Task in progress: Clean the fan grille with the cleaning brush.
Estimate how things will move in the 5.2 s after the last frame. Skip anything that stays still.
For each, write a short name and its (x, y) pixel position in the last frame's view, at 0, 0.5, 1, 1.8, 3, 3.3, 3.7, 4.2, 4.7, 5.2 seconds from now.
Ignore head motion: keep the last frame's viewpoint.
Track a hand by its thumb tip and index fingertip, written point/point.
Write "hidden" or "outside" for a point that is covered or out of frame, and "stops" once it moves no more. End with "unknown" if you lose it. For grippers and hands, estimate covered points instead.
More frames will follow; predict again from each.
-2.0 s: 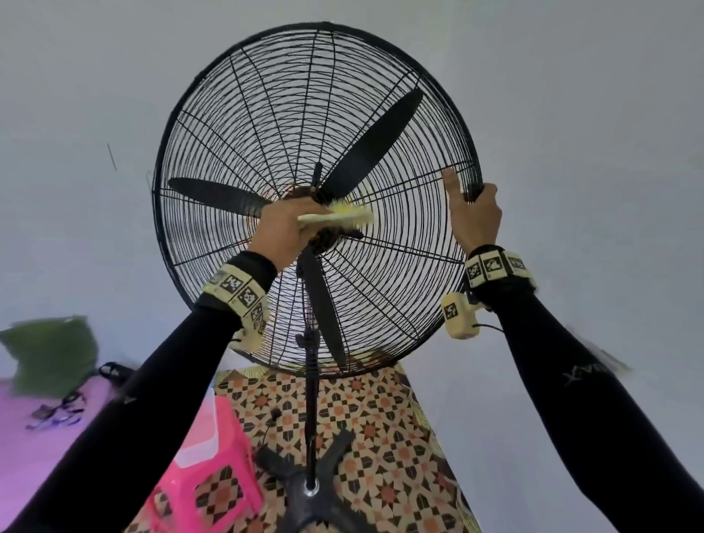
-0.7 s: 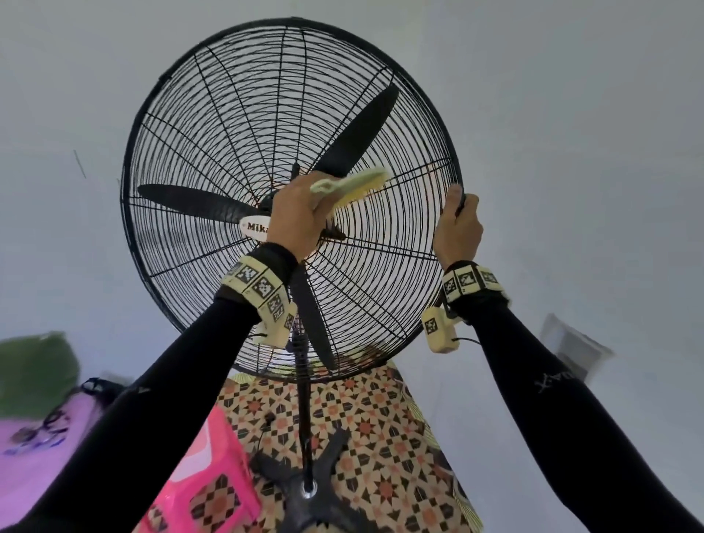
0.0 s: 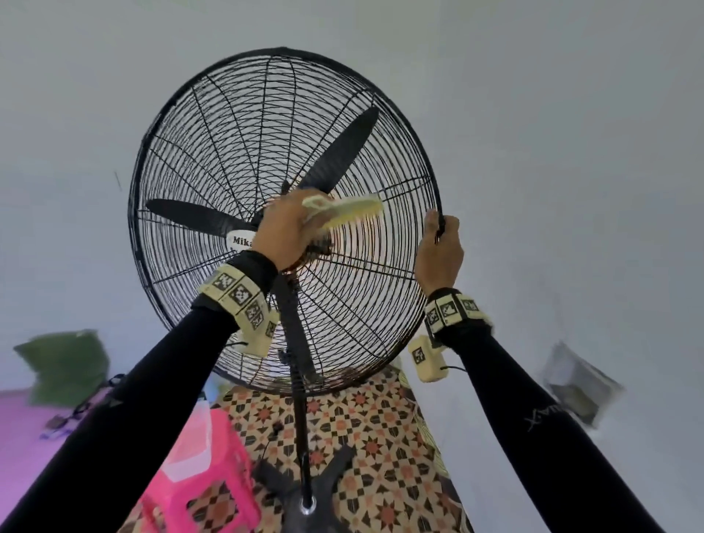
yellow cleaning brush: (348, 210) (363, 211) (368, 246) (405, 184) (450, 177) (450, 275) (470, 229) (450, 251) (454, 173) (459, 142)
black pedestal fan with round grille: (286, 226) (300, 231) (307, 231) (313, 231) (318, 231) (334, 233) (339, 231) (339, 233) (335, 233) (322, 231)
left hand: (330, 210)/(327, 210) (347, 216)/(339, 214) (357, 241)/(344, 237) (383, 198)/(385, 192) (436, 181)/(428, 179) (444, 261)/(436, 256) (453, 227)/(446, 227) (450, 239)/(429, 234) (453, 165)/(430, 164) (438, 146)/(435, 145)
right hand: (436, 213)/(431, 226) (436, 215)/(429, 232) (439, 224)/(414, 240) (451, 230)/(400, 244) (456, 238)/(400, 242) (472, 234)/(406, 247) (467, 246)/(412, 251) (465, 249)/(413, 250) (462, 218)/(418, 226) (398, 233)/(426, 215)

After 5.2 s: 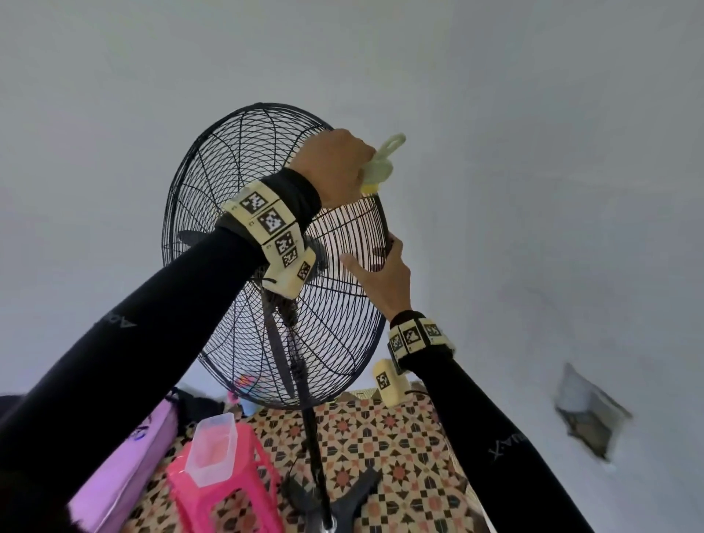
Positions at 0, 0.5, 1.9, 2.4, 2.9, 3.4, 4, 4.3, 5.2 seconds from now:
yellow cleaning brush: (376, 170) (356, 190) (281, 232) (300, 214) (379, 228) (395, 210) (367, 199) (345, 217) (297, 245)
black pedestal fan with round grille: (277, 255) (276, 258) (247, 260) (247, 260) (253, 259) (259, 259) (255, 261) (251, 259) (246, 259)
left hand: (359, 175)/(353, 175) (339, 188)/(322, 194) (266, 233)/(267, 233) (242, 230)/(269, 195) (278, 213)/(283, 179) (301, 209)/(297, 177) stops
right hand: (345, 254)/(381, 236) (347, 254)/(383, 235) (326, 235)/(369, 196) (312, 226)/(326, 222) (378, 237)/(399, 238) (399, 216)/(407, 221) (360, 203)/(363, 207) (334, 228)/(340, 232) (309, 244)/(315, 245)

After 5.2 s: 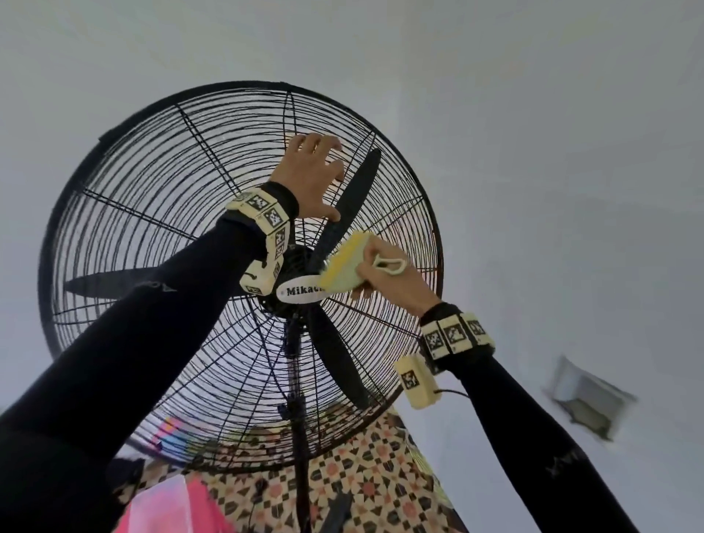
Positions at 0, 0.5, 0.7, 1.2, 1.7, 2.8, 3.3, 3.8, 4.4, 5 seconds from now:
yellow cleaning brush: (350, 262) (339, 246) (340, 252) (348, 247) (342, 223) (356, 193) (362, 187) (391, 214) (384, 178) (414, 199)
black pedestal fan with round grille: (262, 280) (261, 279) (260, 279) (262, 279) (262, 280) (263, 280) (265, 283) (269, 283) (281, 283) (289, 285)
left hand: (337, 217)/(332, 180) (329, 207)/(330, 178) (327, 206)/(329, 176) (322, 193)/(328, 176) (325, 198)/(332, 178) (325, 198)/(332, 179) (318, 199)/(328, 181) (323, 201)/(330, 182) (343, 178)/(347, 143) (345, 174)/(347, 143)
right hand: (366, 259)/(376, 261) (344, 254)/(355, 257) (339, 254)/(349, 257) (351, 241)/(363, 244) (348, 235)/(359, 239) (369, 204)/(381, 206) (375, 193)/(385, 195) (394, 192)/(408, 200) (393, 187)/(408, 192) (411, 176)/(423, 191)

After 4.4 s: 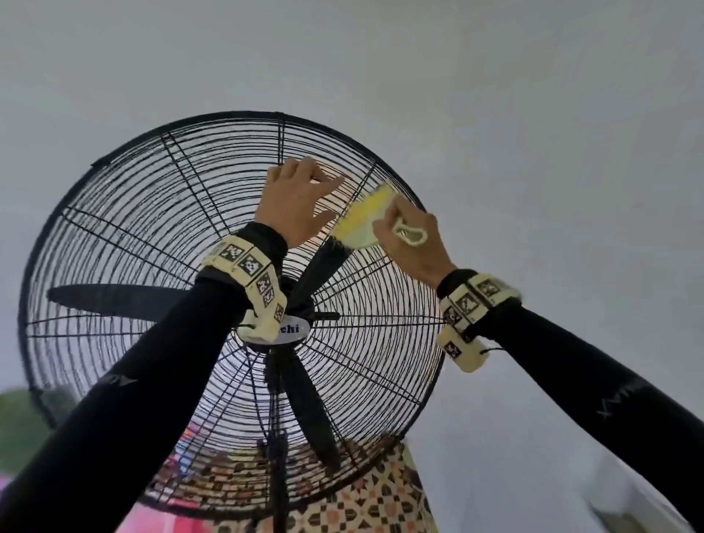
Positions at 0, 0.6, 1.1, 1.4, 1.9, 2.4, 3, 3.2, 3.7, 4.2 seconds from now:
yellow cleaning brush: (368, 217) (404, 241) (403, 231) (390, 208) (412, 221) (415, 180) (403, 152) (373, 117) (413, 167) (429, 194)
right hand: (379, 227)/(395, 234) (402, 216)/(414, 233) (403, 209)/(415, 221) (402, 198)/(411, 210) (416, 193)/(420, 206) (439, 175)/(433, 175) (395, 116)/(406, 122) (371, 87)/(366, 85) (415, 149)/(414, 143) (423, 178)/(428, 187)

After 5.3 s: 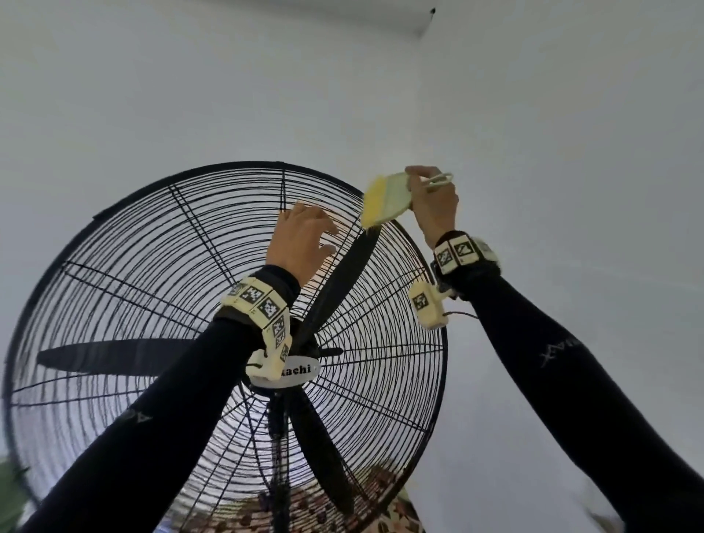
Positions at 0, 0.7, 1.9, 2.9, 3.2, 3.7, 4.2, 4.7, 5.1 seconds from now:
yellow cleaning brush: (388, 198) (369, 243) (359, 259) (345, 292) (352, 283) (279, 338) (304, 338) (312, 333) (305, 315)
left hand: (333, 248)/(332, 233) (311, 248)/(321, 244) (288, 247)/(276, 224) (294, 246)/(281, 226) (281, 246)/(265, 214) (281, 246)/(262, 211) (267, 237)/(257, 208) stops
right hand: (406, 178)/(403, 178) (388, 224)/(387, 239) (362, 279)/(360, 283) (350, 306)/(346, 315) (359, 292)/(355, 300) (286, 340)/(295, 347) (303, 317)/(308, 327) (298, 289)/(312, 306) (299, 277)/(309, 288)

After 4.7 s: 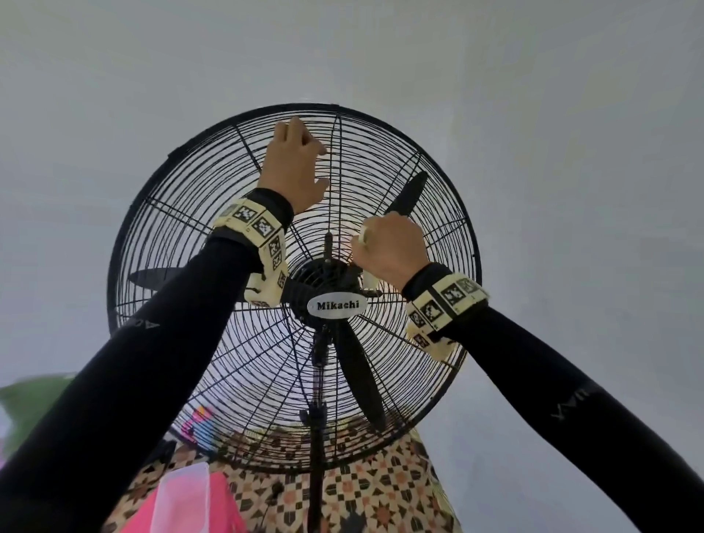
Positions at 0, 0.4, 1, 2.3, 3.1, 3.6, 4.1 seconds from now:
yellow cleaning brush: (367, 269) (362, 252) (374, 240) (383, 229) (396, 178) (348, 152) (348, 149)
black pedestal fan with round grille: (304, 290) (302, 291) (302, 291) (303, 294) (303, 298) (294, 298) (286, 296)
left hand: (325, 180)/(316, 152) (327, 179)/(316, 151) (325, 180)/(316, 151) (321, 184)/(316, 152) (321, 181)/(319, 149) (314, 182)/(313, 152) (311, 182)/(313, 154)
right hand: (357, 229)/(369, 244) (359, 217)/(367, 228) (371, 198)/(379, 210) (378, 197)/(387, 207) (401, 165)/(397, 146) (359, 132)/(364, 148) (356, 126)/(366, 143)

